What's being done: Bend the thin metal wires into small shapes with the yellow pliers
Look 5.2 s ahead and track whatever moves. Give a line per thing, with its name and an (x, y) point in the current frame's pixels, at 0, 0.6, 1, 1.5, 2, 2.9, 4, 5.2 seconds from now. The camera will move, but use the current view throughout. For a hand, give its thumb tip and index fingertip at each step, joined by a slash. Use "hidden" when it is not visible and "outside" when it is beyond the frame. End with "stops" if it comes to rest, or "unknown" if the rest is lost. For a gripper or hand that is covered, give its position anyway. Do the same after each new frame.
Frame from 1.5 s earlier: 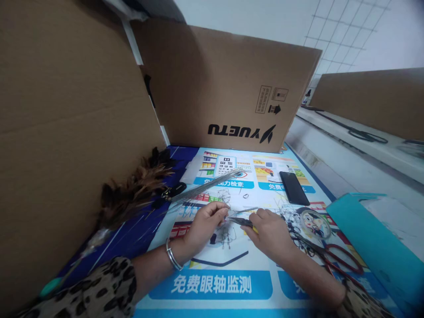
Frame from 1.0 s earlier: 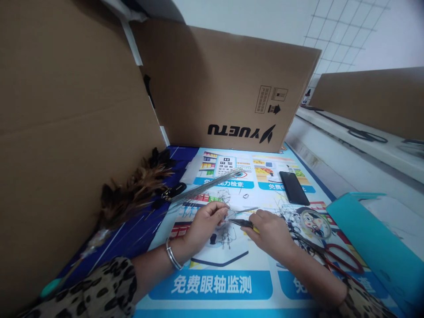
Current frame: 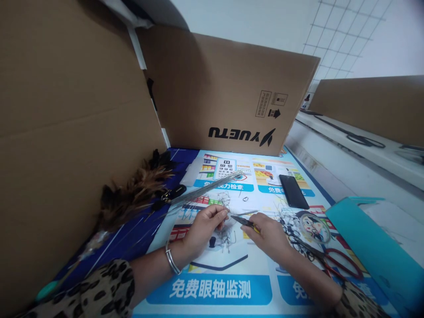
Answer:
right hand: (245, 227)/(250, 227) (251, 221)/(255, 220) (252, 221)/(257, 220) (254, 222)/(260, 221) (254, 222)/(259, 220) (255, 220)/(261, 220) (253, 222)/(260, 223) (252, 225)/(257, 223)

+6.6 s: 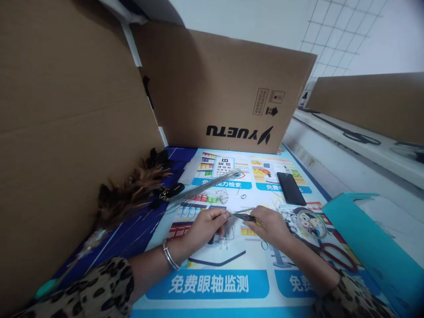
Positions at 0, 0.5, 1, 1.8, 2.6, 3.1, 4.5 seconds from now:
left hand: (229, 214)/(227, 224) (230, 215)/(230, 222) (230, 219)/(231, 223) (230, 218)/(230, 221) (228, 219)/(229, 221) (227, 220)/(228, 222) (223, 221)/(225, 225)

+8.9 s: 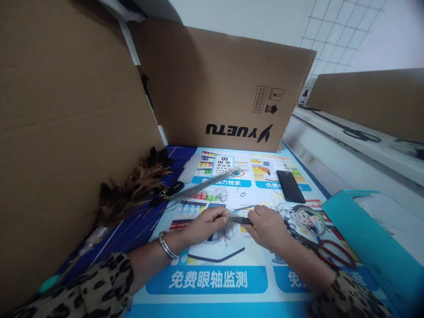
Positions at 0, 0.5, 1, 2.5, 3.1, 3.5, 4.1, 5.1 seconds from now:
left hand: (229, 217)/(227, 225) (228, 218)/(227, 223) (228, 218)/(227, 224) (226, 211)/(226, 216) (226, 211)/(225, 215) (226, 212)/(226, 218) (229, 214)/(227, 221) (229, 219)/(227, 223)
right hand: (246, 225)/(252, 221) (245, 225)/(250, 221) (245, 225)/(250, 222) (235, 231)/(243, 221) (235, 231)/(244, 223) (239, 229)/(245, 220) (242, 223)/(248, 218) (249, 225)/(249, 222)

